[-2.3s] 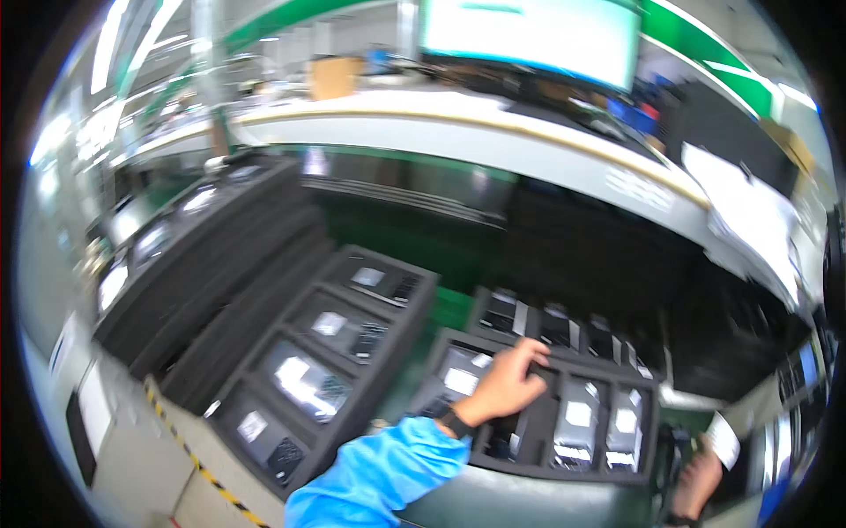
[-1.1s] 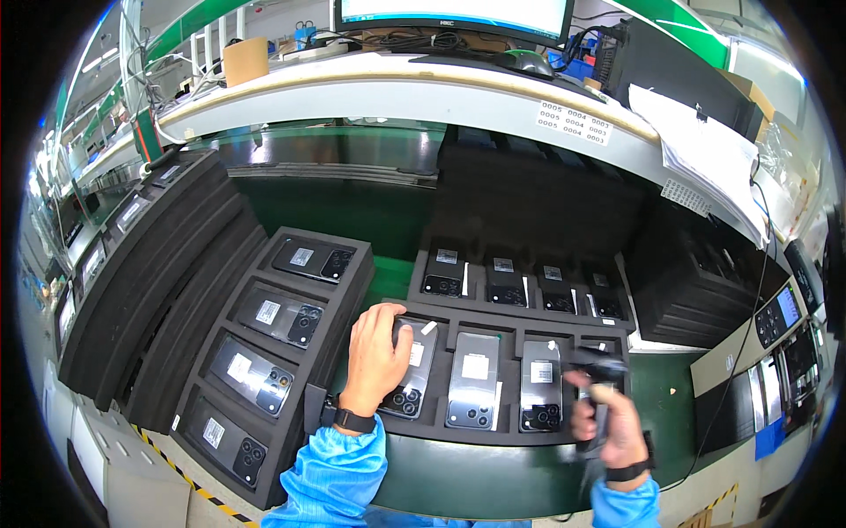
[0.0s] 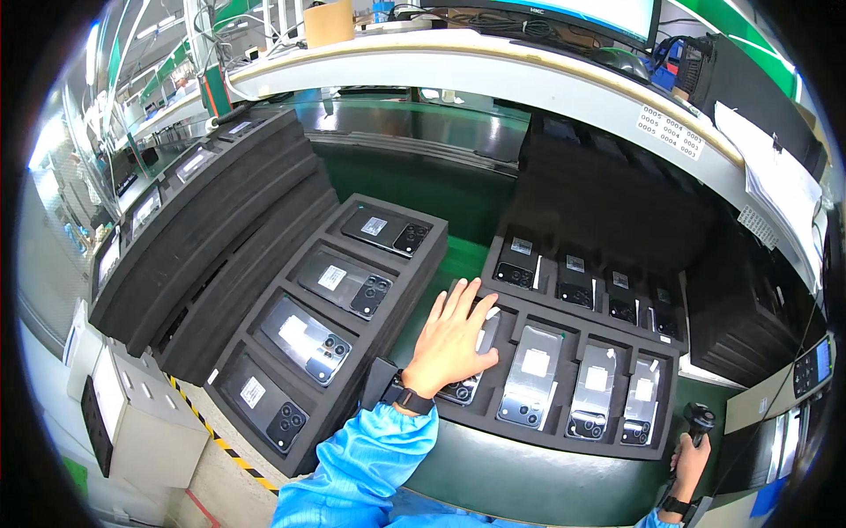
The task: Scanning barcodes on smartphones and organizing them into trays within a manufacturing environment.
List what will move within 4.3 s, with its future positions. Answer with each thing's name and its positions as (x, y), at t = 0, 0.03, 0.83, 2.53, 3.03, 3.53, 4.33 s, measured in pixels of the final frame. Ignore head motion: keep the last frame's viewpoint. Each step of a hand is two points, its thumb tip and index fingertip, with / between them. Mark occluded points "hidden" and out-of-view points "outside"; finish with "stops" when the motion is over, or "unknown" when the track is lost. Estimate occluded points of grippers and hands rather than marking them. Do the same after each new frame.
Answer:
smartphone with barcode sticker: (472, 359) (472, 359) (472, 359) (445, 350) (452, 347) (454, 344) (470, 332)
left hand: (490, 352)/(490, 296) (489, 351)/(490, 296) (492, 347)/(495, 293) (485, 328)/(485, 286) (487, 325)/(487, 287) (487, 325)/(485, 284) (491, 318)/(490, 276)
right hand: (684, 436)/(689, 431) (683, 435)/(688, 431) (375, 375)/(382, 335) unknown

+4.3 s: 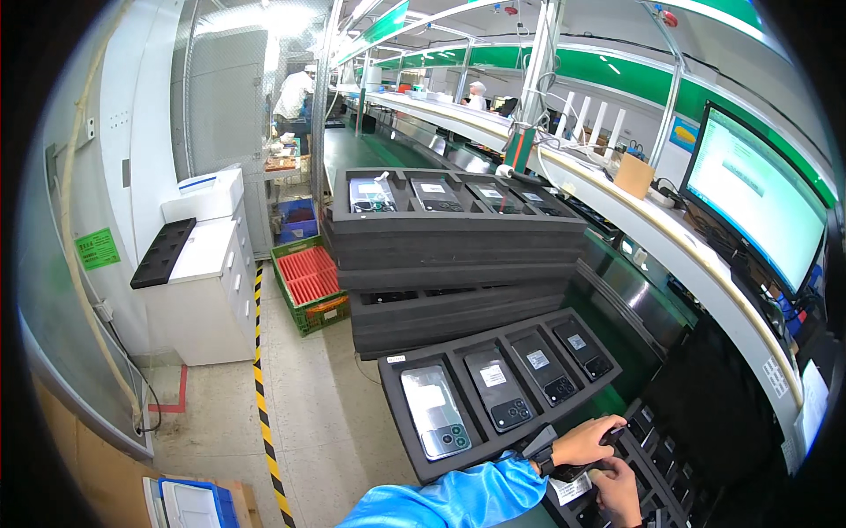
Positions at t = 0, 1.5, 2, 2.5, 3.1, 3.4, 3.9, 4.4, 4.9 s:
black foam tray of phones: (621, 499) (621, 499) (621, 507) (659, 505) (676, 468) (680, 465) (683, 463) (674, 457) (684, 460)
black foam tray of phones: (516, 379) (516, 379) (516, 379) (516, 379) (516, 379) (516, 379) (516, 379) (516, 379) (484, 366)
smartphone with barcode sticker: (591, 451) (582, 469) (653, 415) stops
white printed label: (571, 488) hidden (592, 471) (592, 471) (592, 471) (592, 471) hidden hidden hidden
left hand: (605, 450)/(623, 421) (594, 468)/(616, 431) (543, 462)/(543, 431) (567, 424)/(574, 405) (609, 388)/(609, 386) (618, 390)/(608, 390) (619, 408)/(613, 411) (559, 468)/(574, 436) (383, 372)/(392, 364)
right hand: (592, 479)/(598, 467) outside outside outside (683, 525)/outside (688, 520)/(693, 527) (688, 525)/outside (696, 521)/(689, 527) outside

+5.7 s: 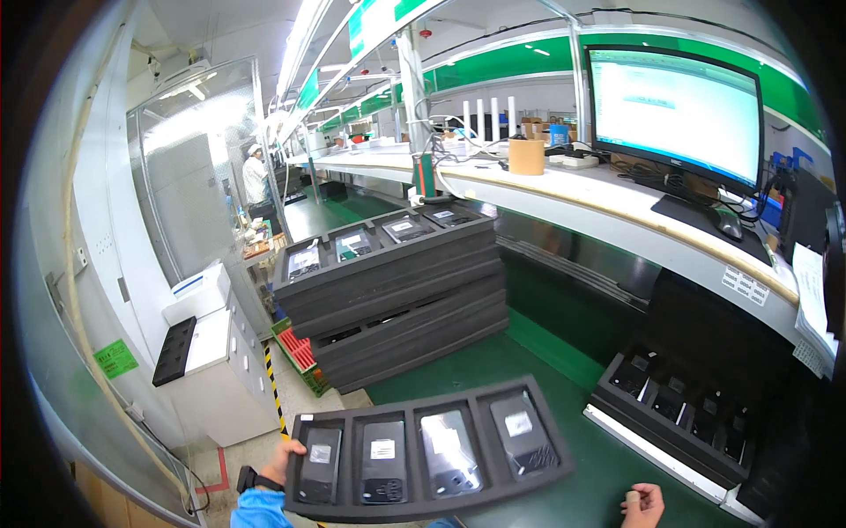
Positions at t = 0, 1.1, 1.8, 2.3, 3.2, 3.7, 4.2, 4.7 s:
black foam tray of phones: (420, 455) (605, 483) (588, 462) (583, 476) stops
smartphone with barcode sticker: (522, 434) (522, 434) (522, 434) (522, 434) (522, 434) (522, 434) outside (641, 527)
left hand: (301, 448)/(324, 447) (520, 410)/(539, 393) (510, 396)/(530, 370) (552, 361)/(569, 324) (673, 496)/(689, 483) (670, 500)/(685, 488) (673, 504)/(686, 486) (680, 492)/(682, 477)
right hand: (633, 494)/(633, 487) outside (699, 526)/(679, 518) unknown

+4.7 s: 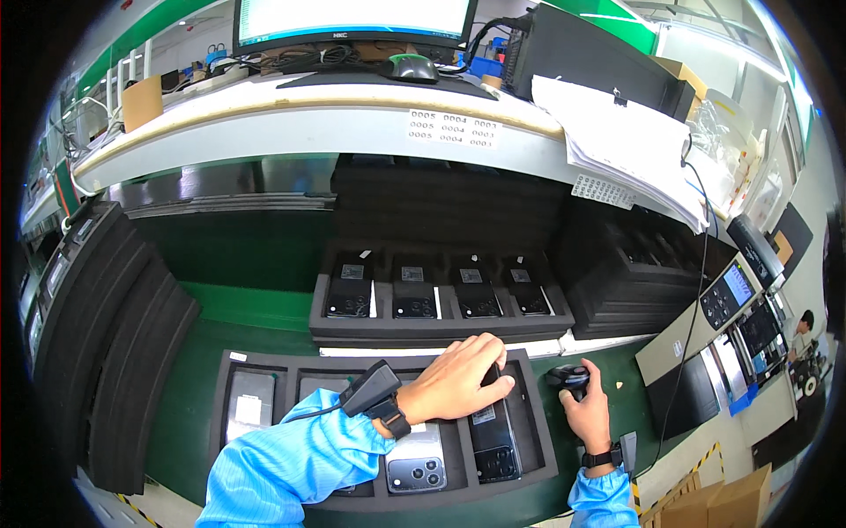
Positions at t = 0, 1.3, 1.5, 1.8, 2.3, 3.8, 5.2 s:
black handheld barcode scanner: (571, 388) (570, 388) (572, 387) (572, 387) (571, 385) (571, 397) (465, 449)
white printed label: hidden hidden hidden hidden hidden (653, 365) (529, 432)
left hand: (504, 384)/(493, 367) (503, 382)/(507, 357) (505, 380)/(509, 356) (506, 382)/(511, 358) (504, 382)/(508, 365) (483, 378)/(492, 351) (408, 393)/(416, 372)
right hand: (564, 394)/(583, 360) (565, 394)/(583, 361) (567, 394)/(585, 361) (567, 393)/(584, 360) (565, 394)/(584, 361) (635, 387)/(627, 388) (461, 474)/(454, 469)

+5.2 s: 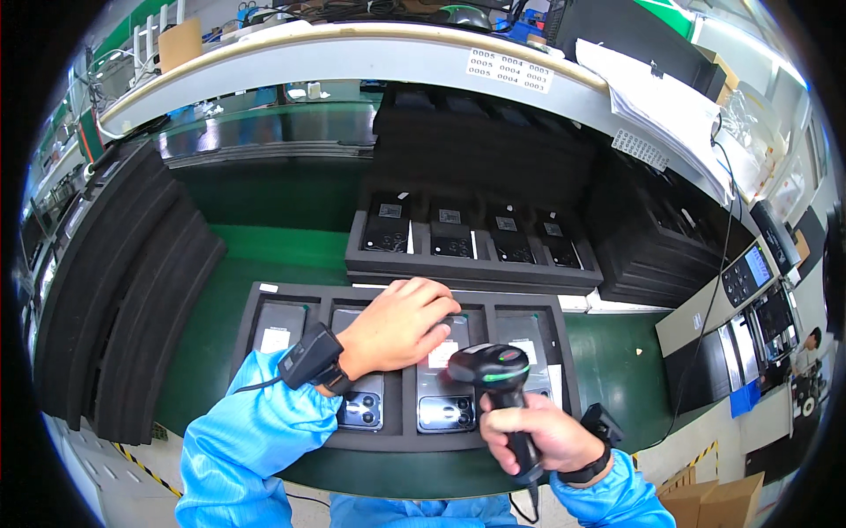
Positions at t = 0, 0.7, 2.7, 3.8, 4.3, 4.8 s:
black handheld barcode scanner: (500, 389) (613, 345) (587, 336) hidden hidden (589, 336)
smartphone with barcode sticker: (444, 376) (443, 386) (424, 378) (435, 391) (433, 375) (450, 373)
white printed label: hidden hidden hidden hidden (580, 330) (479, 394)
left hand: (444, 332)/(453, 311) (467, 357)/(474, 322) (454, 332)/(453, 273) (469, 324)/(471, 272) (453, 328)/(453, 296) (454, 344)/(467, 311)
right hand: (493, 416)/(485, 412) (600, 353)/(611, 335) (584, 347)/(590, 344) unknown

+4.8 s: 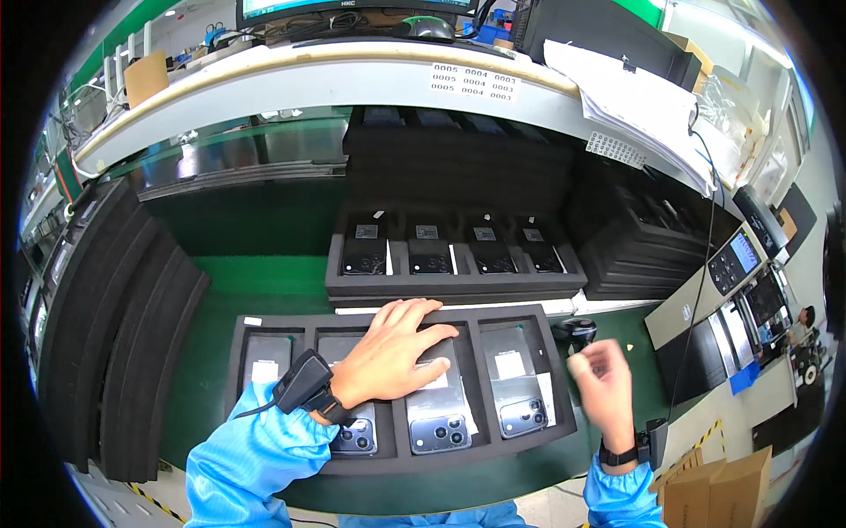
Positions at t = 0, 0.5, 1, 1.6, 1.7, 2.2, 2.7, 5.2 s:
black handheld barcode scanner: (578, 341) (592, 338) (395, 396) (533, 382) (584, 369) (614, 360) (609, 355) (618, 354)
left hand: (441, 362)/(452, 329) (391, 348)/(391, 335) (372, 337)/(378, 332) (373, 349)/(377, 340) (374, 349)/(376, 342) (373, 347)/(361, 335) (368, 344)/(361, 331) (380, 335)/(385, 299)
right hand: (570, 366)/(585, 362) (587, 359)/(608, 307) (395, 439)/(407, 345) (539, 431)/(548, 335) (584, 409)/(603, 329) (613, 377)/(627, 341) (607, 365)/(623, 335) (707, 331)/(700, 326)

